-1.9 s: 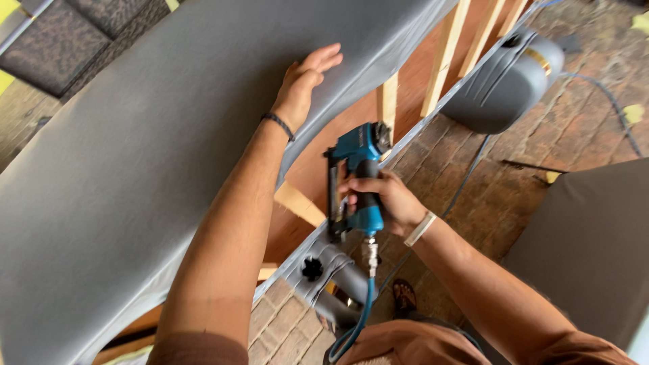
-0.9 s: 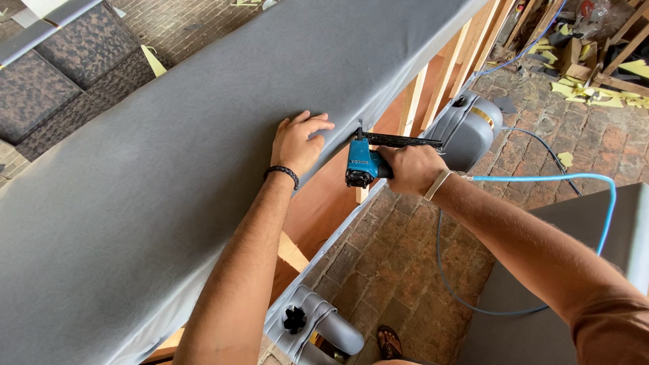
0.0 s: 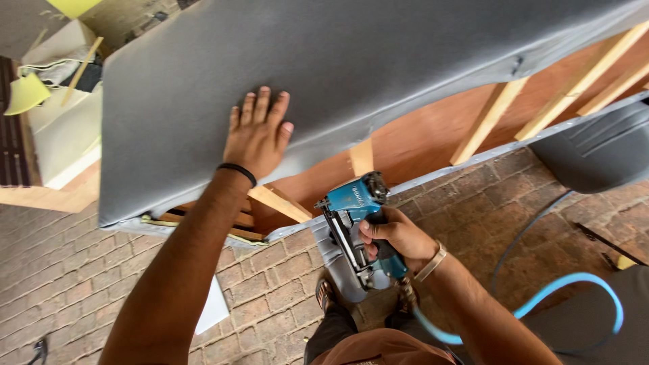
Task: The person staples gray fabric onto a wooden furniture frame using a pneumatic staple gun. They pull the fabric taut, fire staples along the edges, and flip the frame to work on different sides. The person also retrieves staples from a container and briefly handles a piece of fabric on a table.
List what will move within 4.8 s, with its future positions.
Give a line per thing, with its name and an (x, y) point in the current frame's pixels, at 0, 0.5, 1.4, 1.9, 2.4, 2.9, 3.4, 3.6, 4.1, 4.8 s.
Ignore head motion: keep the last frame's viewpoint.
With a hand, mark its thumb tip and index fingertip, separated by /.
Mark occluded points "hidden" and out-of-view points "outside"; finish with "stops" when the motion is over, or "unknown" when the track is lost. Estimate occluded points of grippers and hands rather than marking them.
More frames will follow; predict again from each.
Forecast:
blue pneumatic staple gun: (365, 221) (314, 195) (261, 217) (259, 218) (267, 224) (318, 187) (316, 184) (315, 189) (321, 192) (405, 205)
gray upholstery fabric: (345, 66) (332, 68) (313, 76) (293, 87) (296, 79) (292, 61) (293, 63) (289, 62) (294, 64) (322, 63)
left hand: (290, 121)/(283, 90) (295, 148)/(303, 105) (247, 112)/(278, 98) (247, 114)/(281, 101) (252, 112)/(277, 97) (321, 105)/(323, 73) (321, 106)/(324, 72) (320, 105)/(324, 72) (322, 105)/(324, 72) (393, 92)/(373, 54)
right hand: (358, 223)/(362, 230) (343, 189)/(321, 172) (290, 202)/(269, 200) (265, 209)/(261, 206) (275, 220)/(282, 215) (353, 201)/(352, 156) (348, 197)/(357, 170) (351, 202)/(357, 164) (352, 203)/(361, 165) (410, 224)/(423, 186)

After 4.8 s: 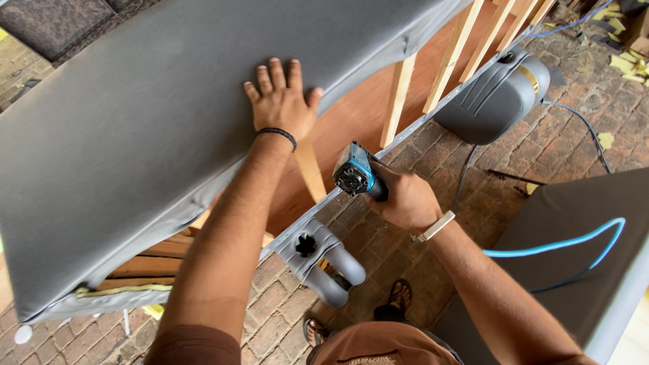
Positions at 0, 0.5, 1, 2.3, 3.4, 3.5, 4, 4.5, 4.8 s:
blue pneumatic staple gun: (362, 176) (459, 156) (481, 89) outside outside stops
gray upholstery fabric: (243, 76) (302, 27) outside outside outside outside outside outside outside
left hand: (317, 87)/(289, 59) (344, 27)/(317, 7) outside outside outside outside outside outside outside
right hand: (370, 198)/(369, 162) (463, 179)/(466, 150) (479, 105)/(486, 92) outside outside outside outside outside outside

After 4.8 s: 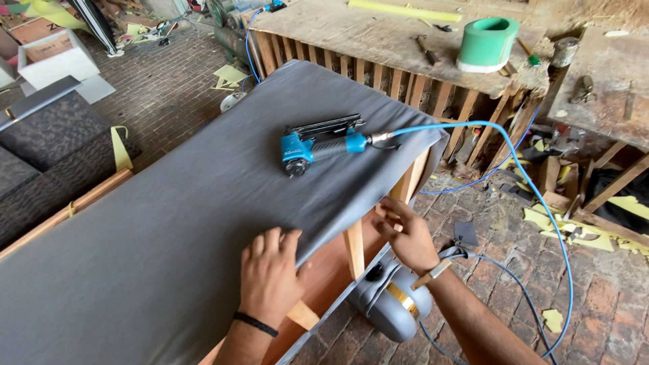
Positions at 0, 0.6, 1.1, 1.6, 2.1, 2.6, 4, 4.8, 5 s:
gray upholstery fabric: (177, 243) (218, 199) (237, 158) (308, 147) (315, 185) (337, 203) (334, 212) stops
left hand: (307, 264)/(294, 233) (378, 214)/(363, 164) (393, 200)/(374, 151) (393, 155)/(389, 142) (392, 154)/(390, 143) (380, 172)/(387, 146) (427, 206)/(437, 199) outside outside
right hand: (376, 223)/(383, 203) (417, 192)/(411, 185) (435, 133)/(433, 140) (436, 122)/(429, 131) (462, 207)/(455, 212) (517, 335)/(511, 335) outside outside outside

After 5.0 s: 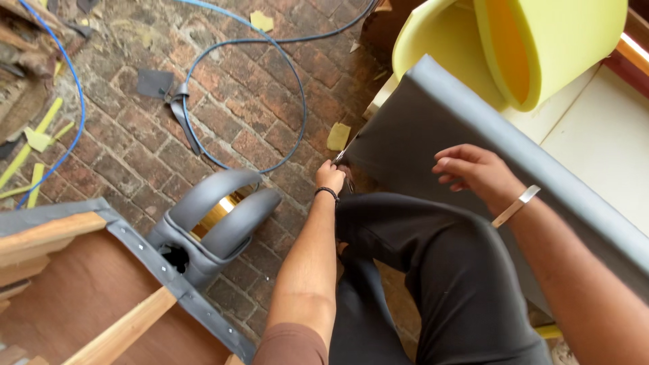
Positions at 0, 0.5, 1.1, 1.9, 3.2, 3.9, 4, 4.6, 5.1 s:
large metal scissors: (343, 157) (373, 115) (395, 84) (193, 241) hidden hidden hidden hidden hidden
left hand: (344, 172)/(331, 158) (378, 130)/(363, 110) (370, 117)/(373, 98) (200, 229)/(188, 217) unknown
right hand: (445, 161)/(439, 160) (411, 196)/(406, 196) (418, 157)/(412, 158) (208, 146)/(211, 150) outside outside outside outside outside

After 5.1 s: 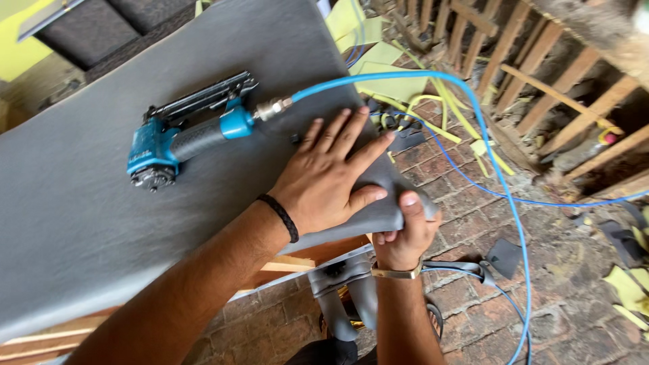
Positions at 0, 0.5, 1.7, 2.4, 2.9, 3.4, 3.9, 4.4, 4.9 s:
blue pneumatic staple gun: (188, 136) (188, 136) (502, 244) (417, 251) (403, 216) (233, 123) (235, 136) stops
gray upholstery fabric: (117, 213) (99, 205) (131, 161) (147, 163) (120, 182) (79, 208) (59, 213) (48, 218) (15, 224)
left hand: (387, 197)/(393, 134) (394, 195)/(386, 158) (393, 197)/(400, 177) (405, 190)/(403, 184) (285, 237)/(274, 178) (110, 281)/(102, 254) (126, 263)/(122, 259) (136, 284)/(134, 284) (121, 281)/(114, 265)
right hand: (414, 197)/(398, 211) (445, 185)/(427, 213) (446, 278)/(478, 251) (408, 281)/(421, 262) (420, 259)/(412, 203) (217, 158)/(205, 105) (186, 248)/(196, 237) (190, 271)/(198, 263) (147, 294)/(177, 267)

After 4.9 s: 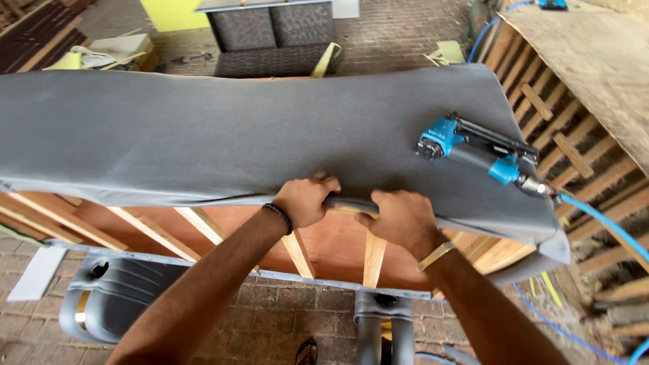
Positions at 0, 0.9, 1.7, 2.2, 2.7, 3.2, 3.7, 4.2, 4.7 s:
blue pneumatic staple gun: (467, 150) (467, 150) (467, 150) (467, 150) (467, 150) (467, 150) (467, 150) (453, 165) (398, 288)
gray upholstery fabric: (243, 137) (234, 143) (228, 141) (293, 150) (328, 151) (279, 150) (293, 157) (268, 152) (279, 157)
left hand: (332, 203)/(332, 191) (337, 191)/(329, 191) (326, 214)/(325, 209) (268, 88)/(265, 80) (413, 85)/(421, 77) (386, 193)/(401, 168) (376, 235)/(402, 190) (373, 236)/(397, 187) (369, 236)/(398, 188)
right hand: (358, 218)/(380, 212) (366, 199)/(377, 197) (371, 222)/(371, 217) (378, 240)/(374, 231) (370, 237)/(383, 246) (371, 223)/(368, 222) (380, 235)/(381, 242) (448, 190)/(474, 159) (413, 301)/(403, 266)

